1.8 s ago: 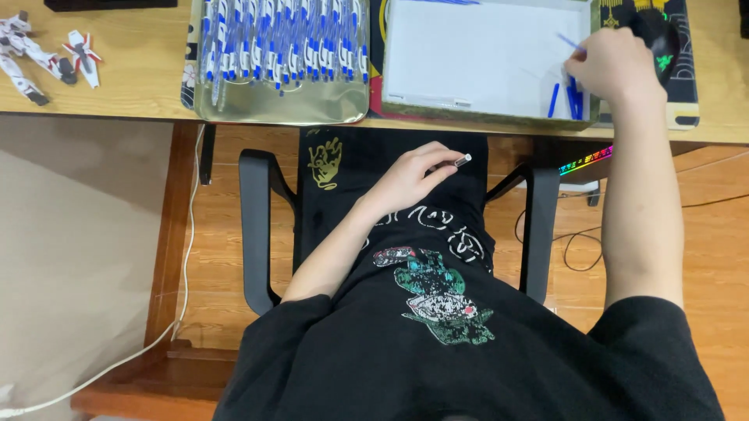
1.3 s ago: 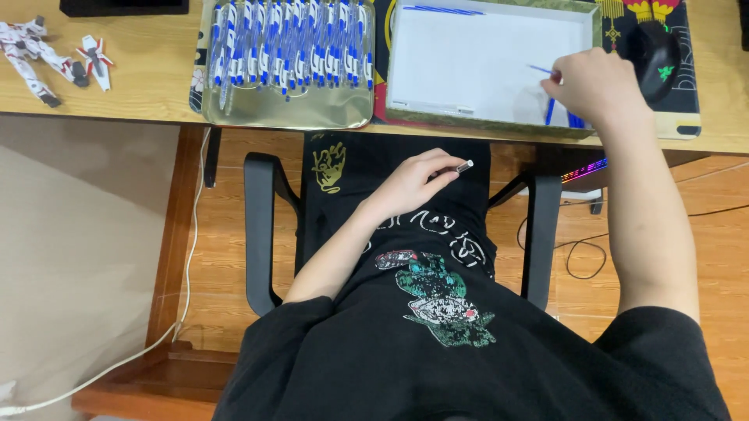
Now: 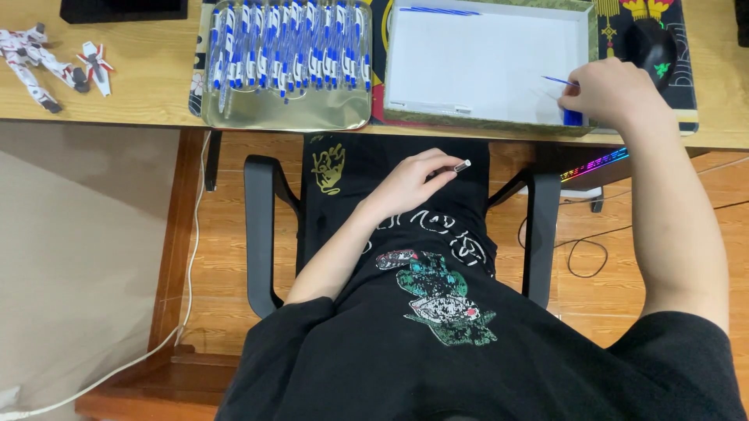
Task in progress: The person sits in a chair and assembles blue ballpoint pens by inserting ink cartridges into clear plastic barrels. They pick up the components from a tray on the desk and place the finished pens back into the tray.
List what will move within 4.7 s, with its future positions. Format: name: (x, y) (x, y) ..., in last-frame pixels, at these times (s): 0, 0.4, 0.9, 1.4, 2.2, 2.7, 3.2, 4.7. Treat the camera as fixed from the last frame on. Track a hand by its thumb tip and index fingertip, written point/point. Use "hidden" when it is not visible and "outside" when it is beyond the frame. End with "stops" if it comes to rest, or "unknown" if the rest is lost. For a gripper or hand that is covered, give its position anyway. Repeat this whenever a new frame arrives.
blue ink cartridge: (557, 81) (559, 72) (472, 161) (529, 115) (683, 21) (422, 81) (417, 77) (486, 32)
clear pen barrel: (459, 167) (457, 162) (433, 146) (440, 115) (579, 27) (412, 78) (410, 74) (472, 27)
blue ink cartridge: hidden hidden (439, 153) (440, 115) (458, 116) (427, 107) (412, 97) (381, 80)
left hand: (453, 174)/(464, 163) (453, 173)/(464, 160) (421, 138)/(409, 106) (393, 120)/(404, 117) (430, 148)/(440, 144) (416, 139)/(424, 139) (405, 133)/(416, 131) (384, 123)/(393, 122)
right hand: (570, 100)/(578, 109) (553, 74)/(560, 85) (463, 169)/(446, 145) (492, 116)/(482, 115) outside/(629, 13) (404, 107)/(406, 94) (404, 102)/(415, 95) (471, 35)/(460, 25)

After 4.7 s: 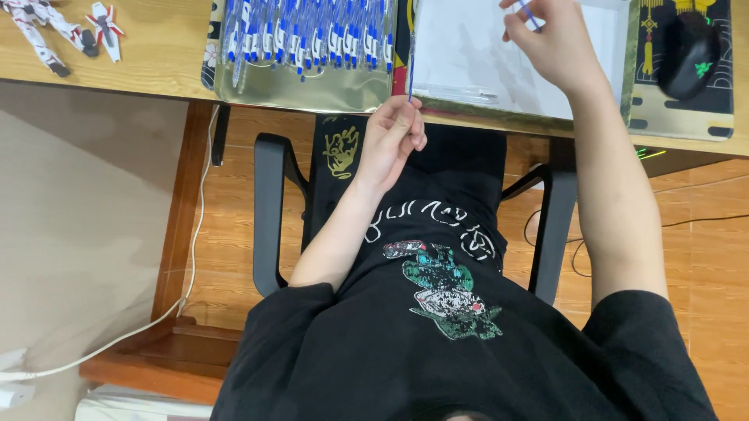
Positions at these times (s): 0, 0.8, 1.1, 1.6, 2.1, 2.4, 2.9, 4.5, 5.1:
blue ink cartridge: (529, 14) (466, 49) (462, 57) (456, 64) (521, 19) (501, 23) outside hidden hidden
clear pen barrel: (515, 7) (459, 52) (453, 70) (448, 87) stops
blue ink cartridge: (412, 61) (411, 54) (412, 53) (420, 51) (432, 57) (429, 63) (414, 42) (429, 50) (429, 50)
right hand: (513, 16)/(502, 4) (462, 50)/(460, 46) (454, 65)/(455, 64) (449, 81)/(445, 82) (468, 26)/(450, 17) (445, 32)/(441, 38) outside/(453, 6) unknown

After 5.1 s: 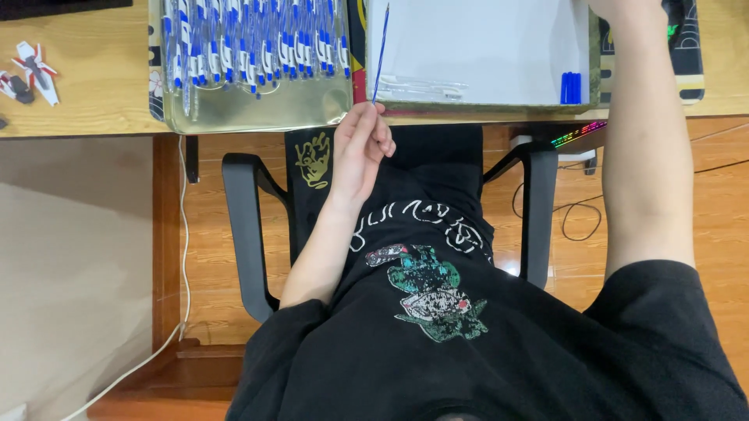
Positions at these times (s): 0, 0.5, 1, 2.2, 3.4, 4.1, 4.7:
blue ink cartridge: hidden (437, 67) (465, 20) hidden hidden (550, 50) (517, 85)
blue ink cartridge: (382, 53) (390, 64) (399, 74) hidden outside stops
clear pen barrel: hidden hidden hidden hidden hidden (228, 41) (214, 61)
left hand: (369, 109)/(380, 106) (383, 114)/(395, 112) (361, 108)/(372, 105) (338, 107)/(350, 97) (319, 100)/(327, 89) (252, 77)/(250, 61) (221, 84)/(204, 60)

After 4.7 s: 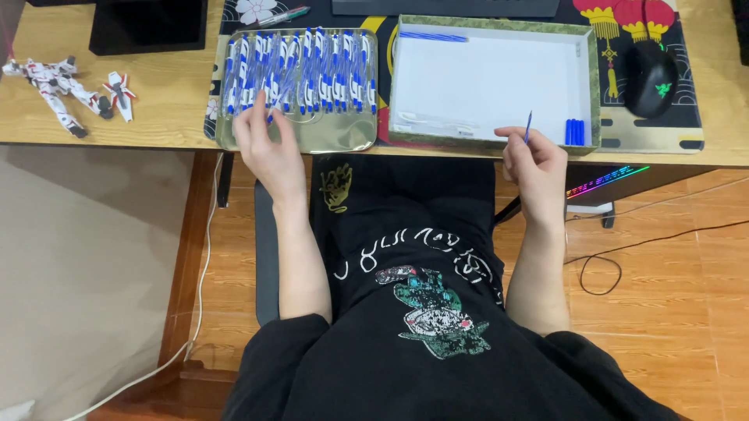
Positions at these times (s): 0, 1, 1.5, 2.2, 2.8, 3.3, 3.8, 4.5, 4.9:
blue ink cartridge: (528, 126) (435, 198) (440, 192) (454, 177) (472, 200) (461, 207) (460, 213) (501, 178) (484, 176)
clear pen barrel: (270, 94) (408, 179) (408, 181) (396, 134) (425, 173) (422, 167) (416, 167) (426, 177) (437, 177)
blue pen plunger: (269, 118) (390, 152) (405, 143) (396, 116) (403, 127) (401, 130) (418, 138) (424, 154) (446, 172)
blue ink cartridge: hidden (412, 183) (409, 193) (419, 187) (429, 181) (427, 178) hidden hidden hidden
left hand: (273, 112)/(263, 93) (398, 157)/(391, 135) (416, 165)/(422, 156) (391, 142)/(398, 123) (423, 157)/(419, 133) (420, 154)/(412, 136) (425, 156)/(420, 139) (440, 177)/(438, 160) (450, 187)/(443, 170)
right hand: (512, 137)/(497, 131) (416, 201)/(410, 197) (424, 194)/(417, 201) (439, 178)/(427, 177) (443, 177)/(434, 165) (436, 182)/(426, 170) (432, 188)/(423, 177) (479, 169)/(462, 172) (445, 182)/(447, 169)

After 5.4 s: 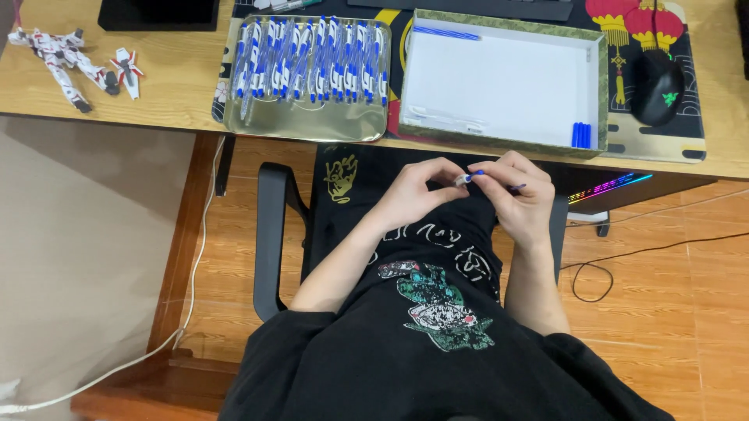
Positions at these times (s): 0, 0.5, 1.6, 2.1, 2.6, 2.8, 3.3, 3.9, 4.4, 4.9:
blue ink cartridge: (515, 187) (513, 171) (500, 170) (516, 168) (497, 97) (535, 64) (561, 81) (562, 96) (568, 103) (571, 108)
clear pen barrel: (460, 180) (455, 172) (445, 177) (431, 165) (404, 151) (405, 151) (413, 155) (415, 153) stops
blue pen plunger: (476, 174) (474, 182) (467, 178) (472, 166) (464, 106) (512, 77) (563, 93) (570, 135) (573, 139) (574, 142)
blue ink cartridge: hidden hidden (442, 179) (427, 169) (400, 156) (399, 158) (407, 160) stops
left hand: (464, 194)/(467, 179) (468, 184)/(472, 177) (458, 185)/(464, 181) (454, 173)/(456, 166) (425, 151)/(428, 139) (424, 150)/(428, 143) (433, 153)/(438, 151) stops
right hand: (472, 172)/(471, 165) (480, 167)/(476, 164) (469, 164)/(466, 159) (474, 167)/(474, 158) (473, 111)/(470, 110) (521, 82)/(520, 84) (569, 100)/(563, 91) (563, 115)/(566, 117) (571, 121)/(575, 121) (578, 128)/(579, 131)

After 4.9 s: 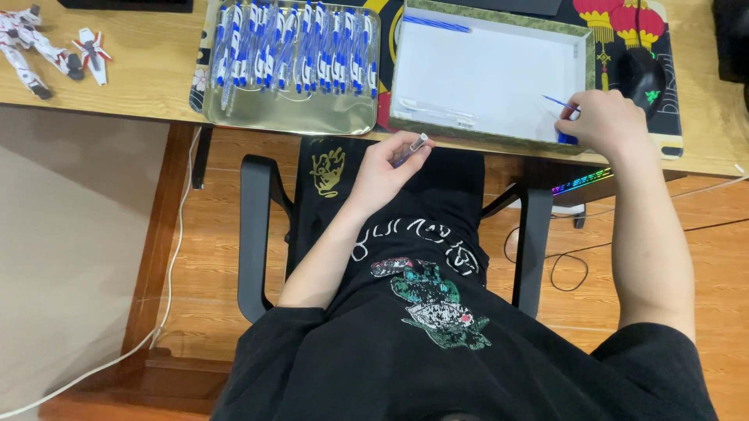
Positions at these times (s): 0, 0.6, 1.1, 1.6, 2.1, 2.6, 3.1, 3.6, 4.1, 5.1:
blue ink cartridge: (559, 103) (533, 109) (461, 173) (529, 110) (546, 97) (662, 53) (514, 62) (446, 73) (438, 85) (421, 83)
clear pen barrel: (412, 149) (427, 149) (439, 162) (480, 134) (513, 111) (616, 70) (494, 55) (444, 81) (438, 102) (422, 103)
blue ink cartridge: (405, 154) (423, 158) (439, 162) (469, 135) (476, 139) (452, 133) (398, 93) (388, 84) stops
left hand: (427, 151)/(433, 148) (431, 153)/(436, 144) (430, 148)/(432, 129) (425, 148)/(435, 138) (449, 165)/(459, 164) (439, 159)/(450, 158) (400, 129)/(413, 128) (390, 123)/(405, 124) stops
right hand: (566, 123)/(566, 126) (524, 114)/(527, 117) (450, 177)/(438, 156) (491, 137)/(496, 122) (493, 121)/(496, 108) (591, 82)/(590, 36) (496, 78)/(506, 60) (448, 84)/(440, 82) (437, 92)/(440, 92) (416, 101)/(414, 101)

